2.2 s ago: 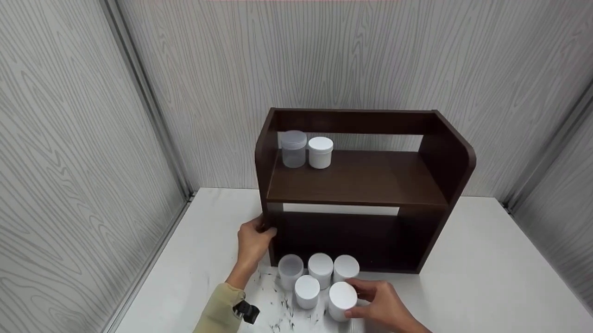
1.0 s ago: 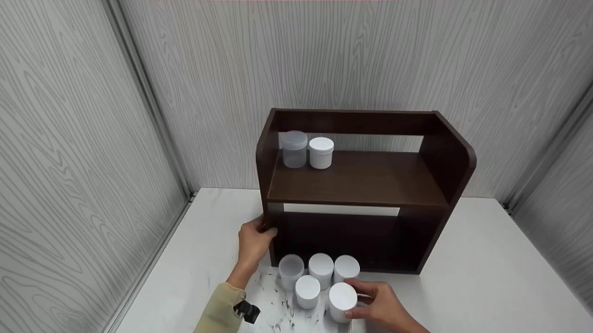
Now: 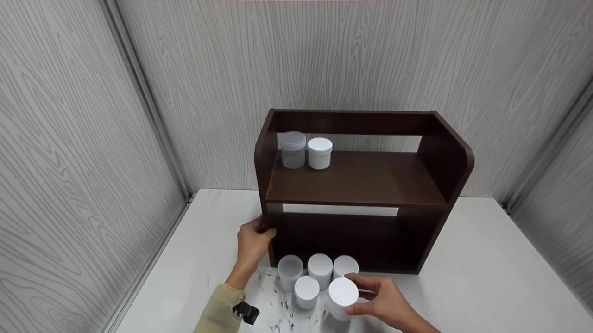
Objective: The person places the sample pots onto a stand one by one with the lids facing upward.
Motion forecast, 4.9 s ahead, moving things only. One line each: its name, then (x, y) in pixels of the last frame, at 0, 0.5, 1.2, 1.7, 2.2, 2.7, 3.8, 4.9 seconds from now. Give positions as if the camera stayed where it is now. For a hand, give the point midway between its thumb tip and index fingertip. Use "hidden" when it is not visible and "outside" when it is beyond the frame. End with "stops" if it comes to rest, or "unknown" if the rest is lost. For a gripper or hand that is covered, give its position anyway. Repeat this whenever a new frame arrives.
white lidded sample pot: (343, 299) (344, 294) (345, 288) (346, 278) (346, 268) (344, 253) (343, 212) (347, 175)
right hand: (342, 287) (343, 283) (345, 275) (343, 267) (343, 256) (342, 241) (342, 199) (346, 160)

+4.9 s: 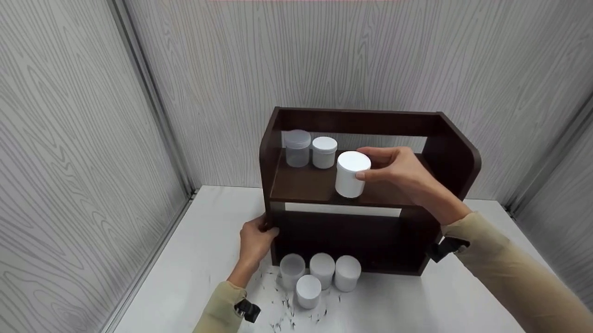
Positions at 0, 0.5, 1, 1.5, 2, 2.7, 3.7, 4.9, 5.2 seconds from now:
white lidded sample pot: (352, 175) (354, 160) (356, 153) (355, 149) stops
right hand: (351, 159) (352, 145) (354, 138) (353, 133) (351, 135) (352, 136) (361, 126) (377, 240) (376, 258)

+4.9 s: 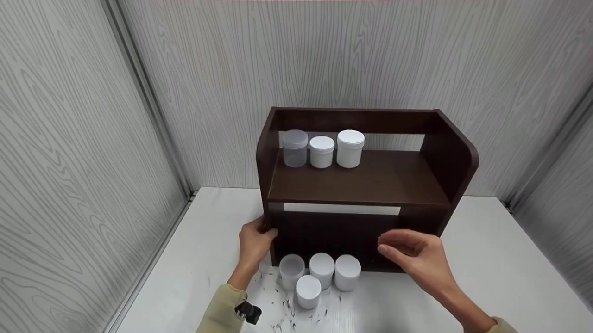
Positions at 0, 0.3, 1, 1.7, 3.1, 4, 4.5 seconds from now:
right hand: (376, 239) (375, 257) (367, 269) (359, 264) (347, 260) stops

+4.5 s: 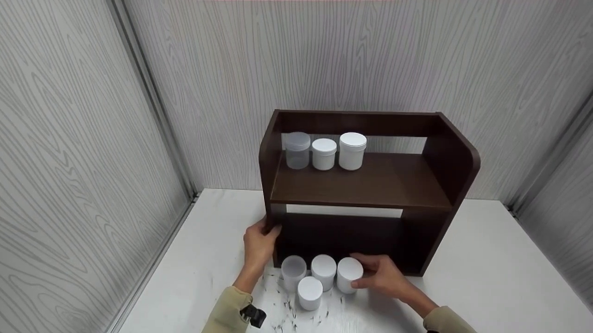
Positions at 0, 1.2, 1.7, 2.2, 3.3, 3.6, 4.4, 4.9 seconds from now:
white lidded sample pot: (349, 275) (350, 276) (352, 275) (353, 275) (356, 265) (356, 262) (351, 257) (346, 248)
right hand: (347, 264) (347, 264) (349, 264) (350, 263) (353, 255) (353, 252) (348, 246) (343, 237)

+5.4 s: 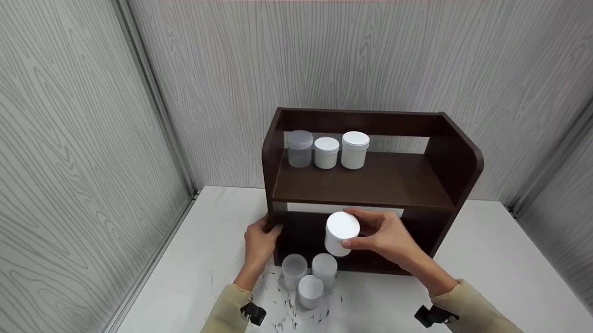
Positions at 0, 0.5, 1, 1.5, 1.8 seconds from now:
white lidded sample pot: (341, 234) (333, 217) (323, 199) (314, 179) (309, 171)
right hand: (339, 222) (331, 205) (322, 186) (311, 164) (306, 157)

